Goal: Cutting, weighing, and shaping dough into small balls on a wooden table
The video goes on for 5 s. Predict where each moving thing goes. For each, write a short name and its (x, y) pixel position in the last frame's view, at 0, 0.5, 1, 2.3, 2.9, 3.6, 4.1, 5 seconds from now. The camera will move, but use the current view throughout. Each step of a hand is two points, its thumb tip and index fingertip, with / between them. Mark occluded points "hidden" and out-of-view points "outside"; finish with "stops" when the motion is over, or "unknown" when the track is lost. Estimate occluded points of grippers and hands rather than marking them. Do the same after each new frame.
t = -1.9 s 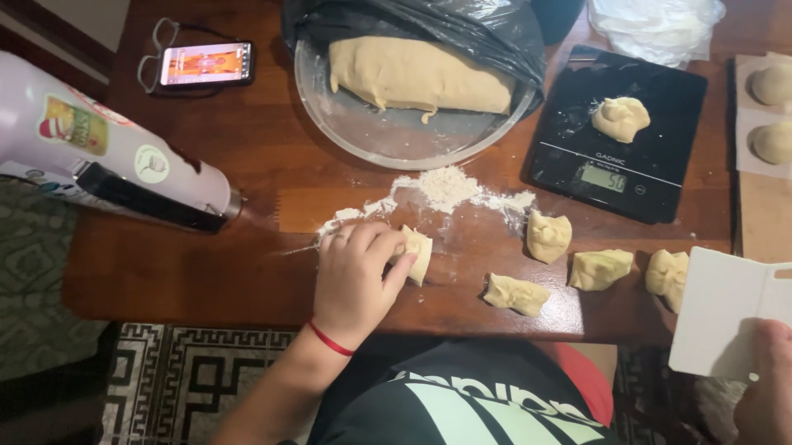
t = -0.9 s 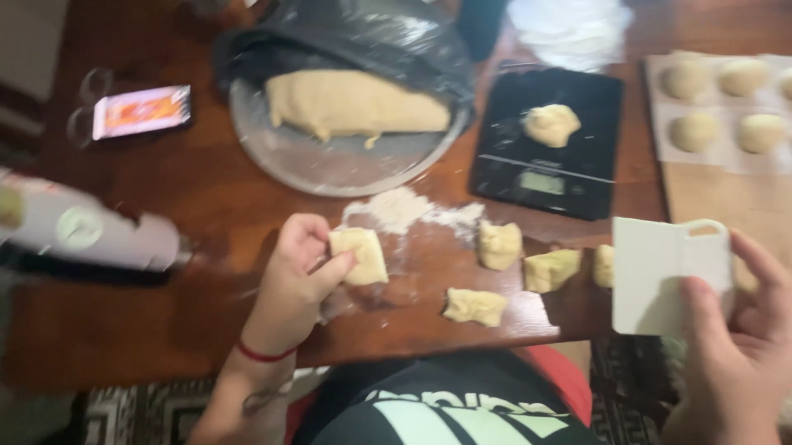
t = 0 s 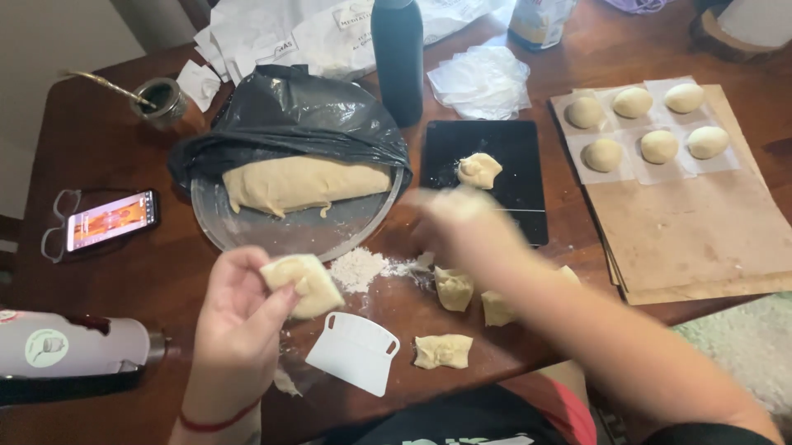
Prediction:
squarish dough piece: (303, 286) (453, 176) (480, 168) (467, 170) stops
rounded dough piece: (478, 171) (512, 148) (591, 197) (433, 322) (405, 309) (395, 312) (404, 317) (405, 315)
left hand: (292, 293)/(271, 269) (454, 172)/(433, 153) (474, 158)/(474, 154) (430, 335)/(420, 320) (390, 303)/(388, 283) (398, 319)/(411, 307) (407, 319)/(420, 307) (409, 338)/(417, 297)
right hand: (429, 239)/(400, 201) (507, 144)/(514, 132) (613, 195)/(610, 179) (448, 347)/(448, 300) (422, 329)/(420, 300) (404, 349)/(420, 308) (413, 344)/(427, 316) (418, 339)/(419, 322)

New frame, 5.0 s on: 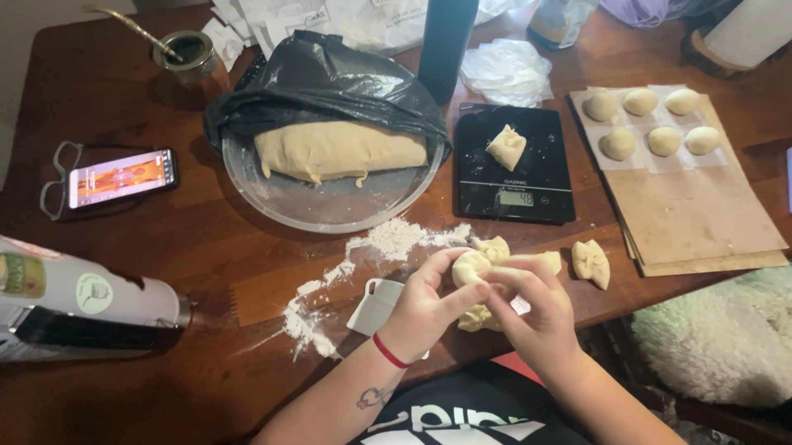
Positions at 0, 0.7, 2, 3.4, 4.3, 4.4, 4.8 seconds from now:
rounded dough piece: (471, 269) (467, 284) (473, 283) (447, 284) (470, 288) (468, 285) (423, 289)
left hand: (484, 287)/(479, 255) (468, 272)/(480, 268) (465, 271)/(488, 267) (449, 265)/(461, 273) (470, 296)/(480, 289) (424, 298)/(431, 206) (383, 229)/(449, 208)
right hand: (484, 293)/(487, 276) (469, 310)/(484, 273) (483, 297)/(484, 275) (470, 306)/(484, 264) (489, 291)/(461, 272) (482, 294)/(470, 265) (429, 303)/(415, 259)

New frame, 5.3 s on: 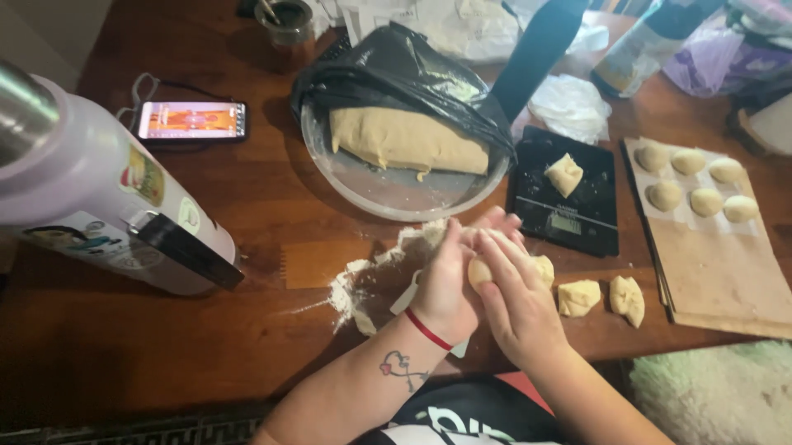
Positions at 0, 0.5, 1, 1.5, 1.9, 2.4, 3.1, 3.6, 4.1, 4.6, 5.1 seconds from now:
rounded dough piece: (479, 273) (486, 269) (467, 278) (447, 287) (454, 283) (451, 286) (485, 268) (495, 269) (534, 271) (546, 274) (651, 261)
small translucent plastic square: hidden hidden hidden hidden (646, 133) (679, 242) stops
left hand: (454, 218)/(505, 211) (447, 216)/(501, 215) (439, 221)/(502, 239) (406, 240)/(481, 255) (416, 229)/(485, 244) (420, 227)/(477, 249) (454, 209)/(518, 214) (467, 223)/(511, 216) (547, 269)/(551, 250) (547, 271)/(553, 265) (502, 268)/(497, 249)
right hand: (488, 283)/(484, 239) (499, 285)/(495, 244) (571, 149)/(568, 127) (552, 98)/(548, 101) (681, 119)/(680, 124) (697, 219)/(699, 224) (618, 261)/(603, 249) (496, 295)/(496, 254) (544, 283)/(522, 254) (565, 289)/(543, 257) (664, 277)/(677, 251)

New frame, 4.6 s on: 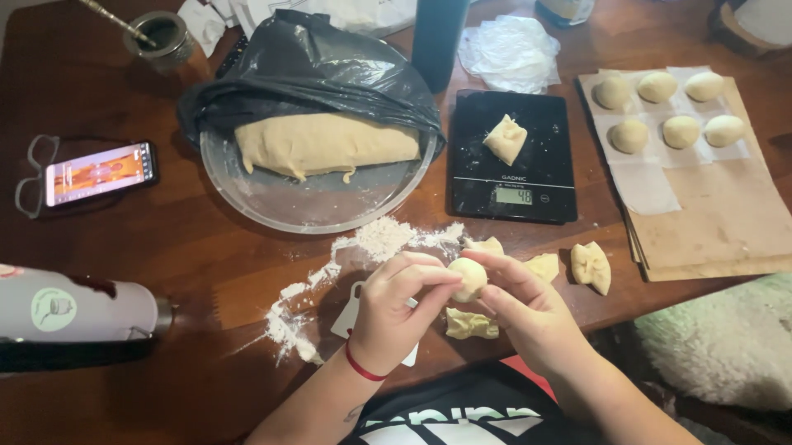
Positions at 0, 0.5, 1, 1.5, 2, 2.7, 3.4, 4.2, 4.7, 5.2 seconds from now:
rounded dough piece: (465, 278) (599, 229) (651, 186) stops
folded dough piece: (488, 247) (488, 247) (488, 247) (488, 247) (488, 247) (488, 247) (488, 247) (488, 247) (436, 268) (461, 267)
left hand: (454, 282)/(455, 278) (423, 277)/(417, 254) (423, 276)/(426, 255) (434, 276)/(437, 260) (407, 282)/(420, 255) (405, 311)/(429, 294) (428, 311)/(445, 301) (406, 291)/(425, 279) (363, 252)/(388, 254) (465, 293)/(453, 251)
right hand: (487, 292)/(466, 255) (612, 248)/(629, 213) (654, 199)/(652, 176) (665, 196)/(674, 161) (532, 169)/(525, 147) (365, 150)/(364, 146) (490, 120)/(494, 124) (489, 235)/(486, 221) (443, 287)/(430, 265) (487, 264)/(479, 236)

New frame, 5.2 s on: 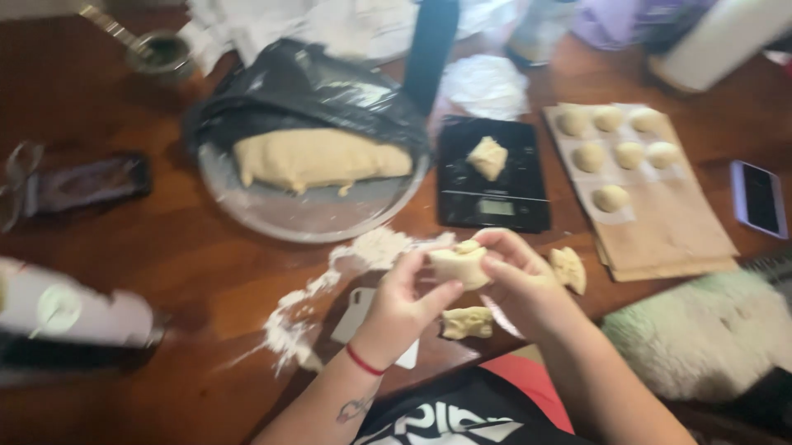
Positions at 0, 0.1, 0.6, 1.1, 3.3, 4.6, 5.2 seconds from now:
folded dough piece: (459, 266) (453, 268) (447, 278) (437, 264) (447, 283) (451, 268) (446, 282)
left hand: (467, 286)/(453, 250) (455, 281)/(450, 266) (444, 276)/(444, 267) (406, 264)/(412, 247) (438, 272)/(454, 265) (466, 289)/(451, 252) (463, 287)/(465, 270)
right hand: (482, 262)/(473, 237) (482, 267)/(479, 252) (470, 284)/(466, 257) (485, 292)/(483, 267) (481, 325)/(475, 281) (468, 292)/(465, 277) (460, 298)/(464, 283)

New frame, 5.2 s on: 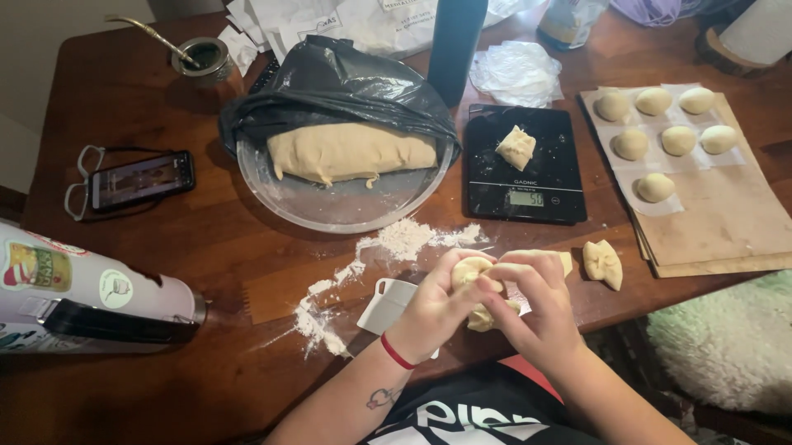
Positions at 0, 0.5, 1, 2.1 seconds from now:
folded dough piece: (471, 274) (469, 279) (467, 290) (462, 308)
left hand: (487, 280)/(492, 263) (480, 275)/(487, 279) (473, 267)/(485, 276) (470, 284)/(493, 274)
right hand: (485, 291)/(490, 276) (483, 294)/(490, 274) (478, 294)/(485, 278) (473, 285)/(442, 300)

